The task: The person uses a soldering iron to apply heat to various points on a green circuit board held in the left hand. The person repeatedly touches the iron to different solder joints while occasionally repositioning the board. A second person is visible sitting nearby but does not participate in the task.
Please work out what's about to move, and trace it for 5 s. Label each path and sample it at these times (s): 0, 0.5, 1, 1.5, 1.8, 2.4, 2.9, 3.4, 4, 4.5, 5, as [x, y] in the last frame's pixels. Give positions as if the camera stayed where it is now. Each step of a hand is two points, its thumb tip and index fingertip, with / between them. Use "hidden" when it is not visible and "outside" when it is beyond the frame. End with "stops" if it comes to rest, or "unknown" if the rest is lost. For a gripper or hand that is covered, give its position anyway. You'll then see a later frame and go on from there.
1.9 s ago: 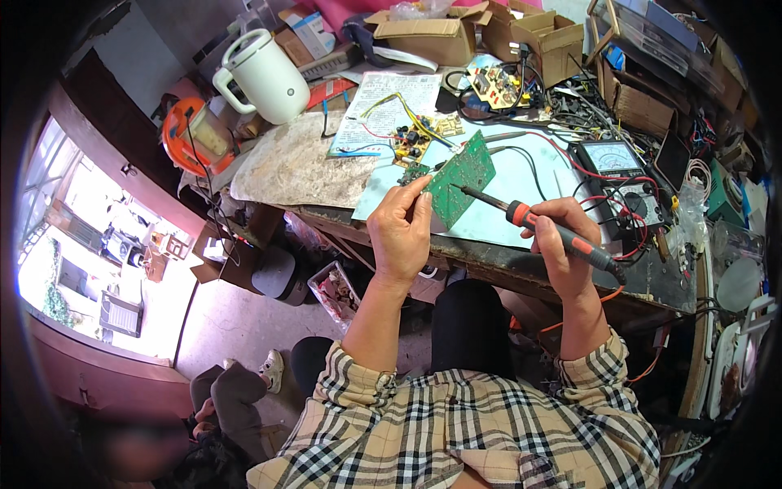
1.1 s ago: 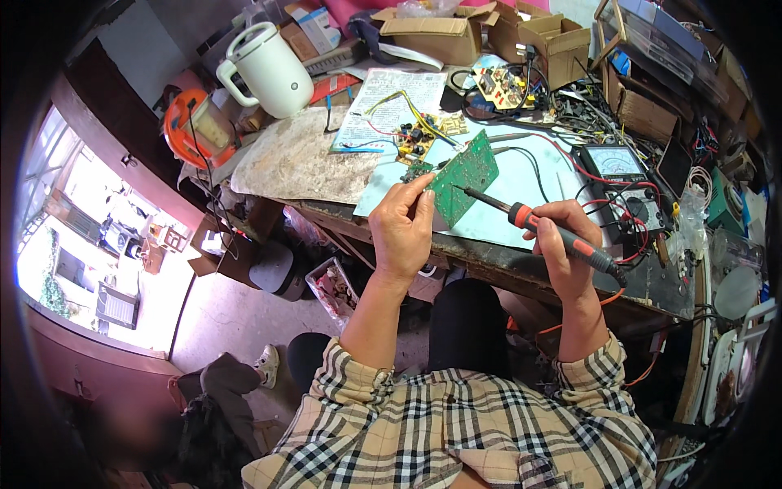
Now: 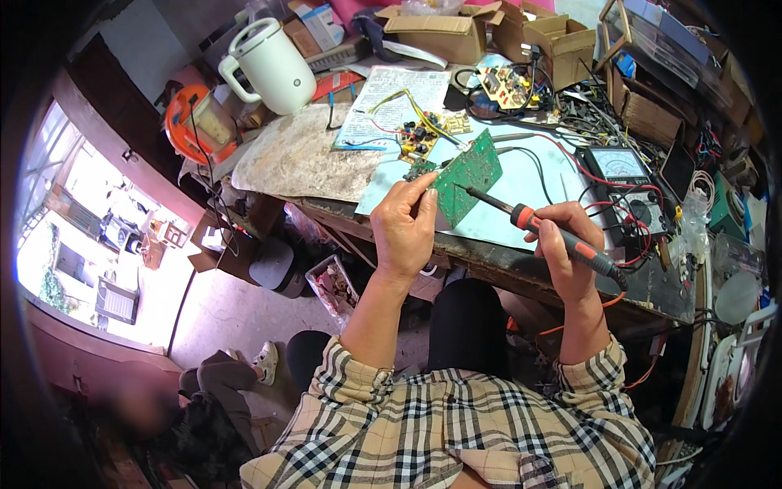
green circuit board: [468, 177] [468, 178] [468, 178] [468, 178] [470, 178] [480, 180] [471, 174] [463, 180] [454, 181] [444, 175] [440, 162]
red and gray soldering iron: [541, 226] [543, 226] [542, 225] [541, 225] [543, 224] [565, 212] [559, 201] [538, 184] [563, 131] [531, 144] [533, 133]
right hand: [543, 224]/[540, 219] [546, 222]/[543, 218] [544, 223]/[542, 218] [545, 223]/[542, 218] [546, 222]/[544, 218] [573, 205]/[563, 199] [566, 188]/[557, 191] [540, 175]/[540, 181] [573, 107]/[561, 124] [543, 117]/[537, 133] [541, 109]/[536, 127]

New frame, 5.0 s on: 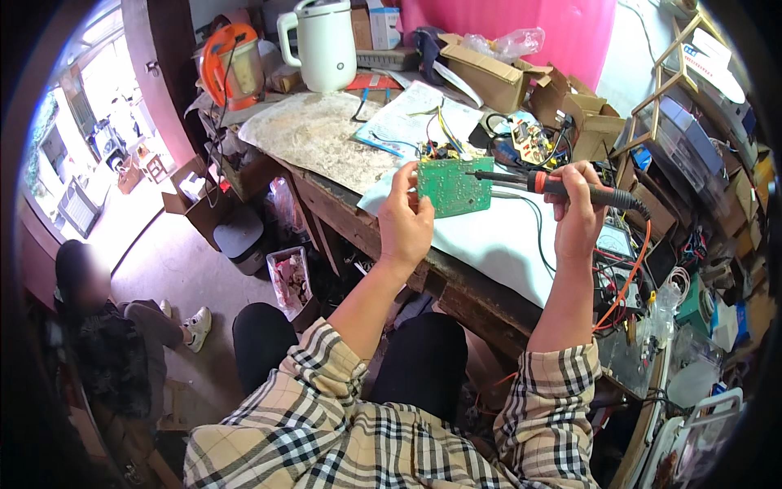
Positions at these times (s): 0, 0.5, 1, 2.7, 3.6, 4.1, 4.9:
red and gray soldering iron: [553, 186] [533, 190] [525, 191] [527, 190] [519, 208] stops
left hand: [425, 199]/[416, 165] [434, 209]/[420, 173] stops
right hand: [568, 167]/[558, 182] [547, 172]/[537, 184] [537, 173]/[528, 185] [543, 172]/[533, 184] [518, 194]/[522, 200] [526, 192]/[524, 202] [527, 190]/[527, 202]

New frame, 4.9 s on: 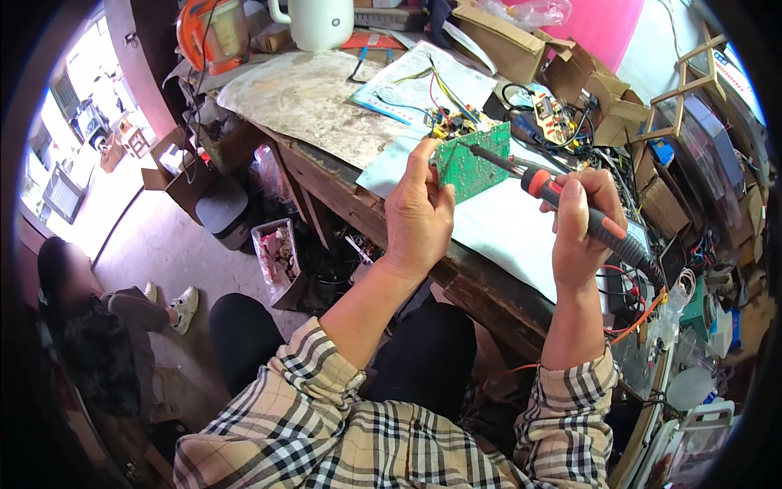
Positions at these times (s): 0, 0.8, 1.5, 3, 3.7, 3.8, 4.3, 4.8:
red and gray soldering iron: [557, 196] [563, 193] [562, 196] [554, 209] [542, 211] [541, 212] [553, 207] [556, 202]
right hand: [567, 181]/[564, 193] [579, 177]/[568, 183] [574, 180]/[565, 188] [555, 190]/[555, 199] [541, 193]/[543, 200] [539, 194]/[542, 200] [557, 187]/[557, 196] [562, 182]/[563, 196]

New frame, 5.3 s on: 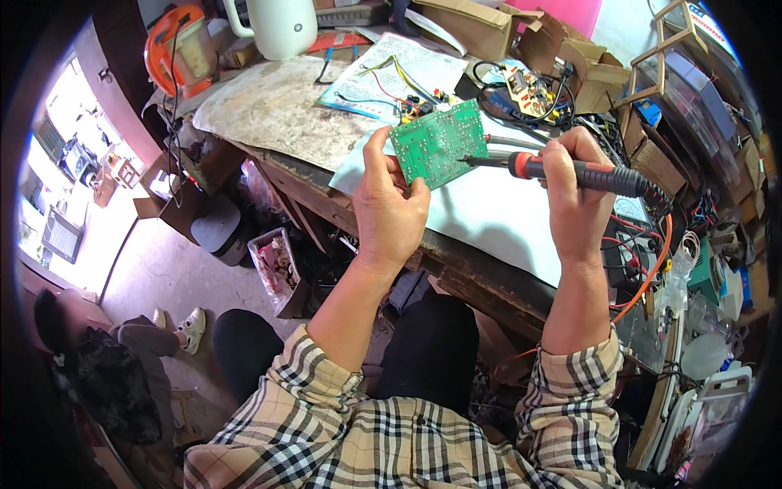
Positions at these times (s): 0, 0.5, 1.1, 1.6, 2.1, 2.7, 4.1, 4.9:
green circuit board: [440, 144] [440, 144] [440, 144] [438, 144] [439, 145] [436, 145] [450, 136] [457, 140]
red and gray soldering iron: [547, 169] [542, 174] [540, 177] [536, 177] [530, 180] [529, 187] [548, 171] [551, 182]
right hand: [549, 145]/[552, 169] [537, 150]/[543, 173] [532, 152]/[538, 173] [536, 154]/[541, 176] [527, 156]/[536, 176] [524, 167]/[531, 177] [545, 148]/[549, 166] [551, 159]/[554, 179]

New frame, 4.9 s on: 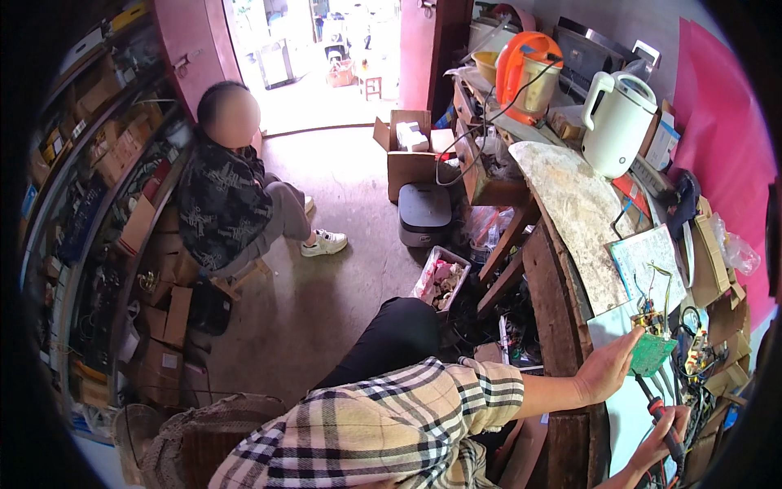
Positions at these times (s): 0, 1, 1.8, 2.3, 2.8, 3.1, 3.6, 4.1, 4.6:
green circuit board: [650, 353] [650, 352] [649, 353] [647, 352] [634, 352] stops
red and gray soldering iron: [662, 419] [649, 429] [635, 436] [633, 440] [618, 444] [615, 441] stops
left hand: [627, 356]/[639, 324] [627, 353]/[637, 321] [627, 355]/[638, 324] [623, 354]/[631, 327] [614, 343]/[620, 324] stops
right hand: [675, 408]/[665, 418] [660, 419]/[651, 423] [644, 431]/[639, 430] [637, 437]/[633, 434] [619, 444]/[624, 440] [613, 444]/[620, 439] stops

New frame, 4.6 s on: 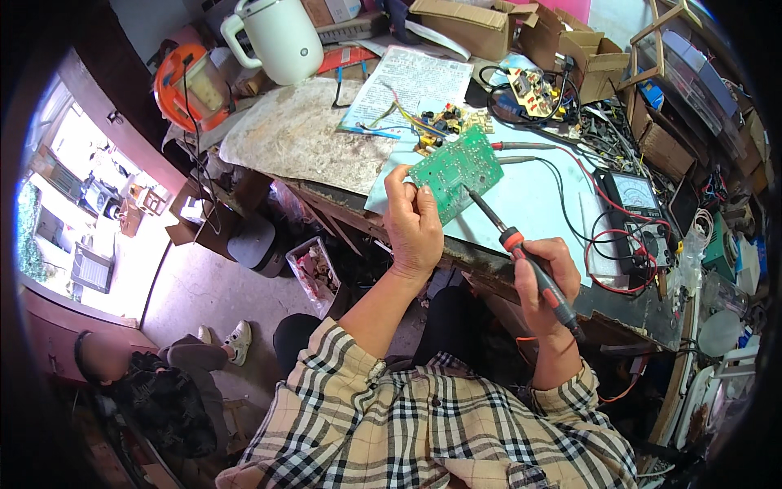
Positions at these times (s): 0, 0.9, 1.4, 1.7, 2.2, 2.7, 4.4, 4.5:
red and gray soldering iron: [523, 254] [523, 260] [521, 260] [517, 267] [515, 269] [529, 262] [552, 231] [551, 231]
left hand: [424, 188]/[413, 168] [424, 189]/[409, 172] [423, 189]/[409, 171] [422, 188]/[411, 170] [423, 189]/[410, 169] [441, 182]/[424, 162] [428, 190]/[413, 169] [429, 192]/[414, 170]
right hand: [519, 260]/[529, 248] [521, 264]/[528, 254] [518, 268]/[527, 254] [509, 275]/[519, 258] [506, 277]/[515, 262] [526, 264]/[533, 251] [570, 221]/[557, 228] [569, 222]/[557, 228]

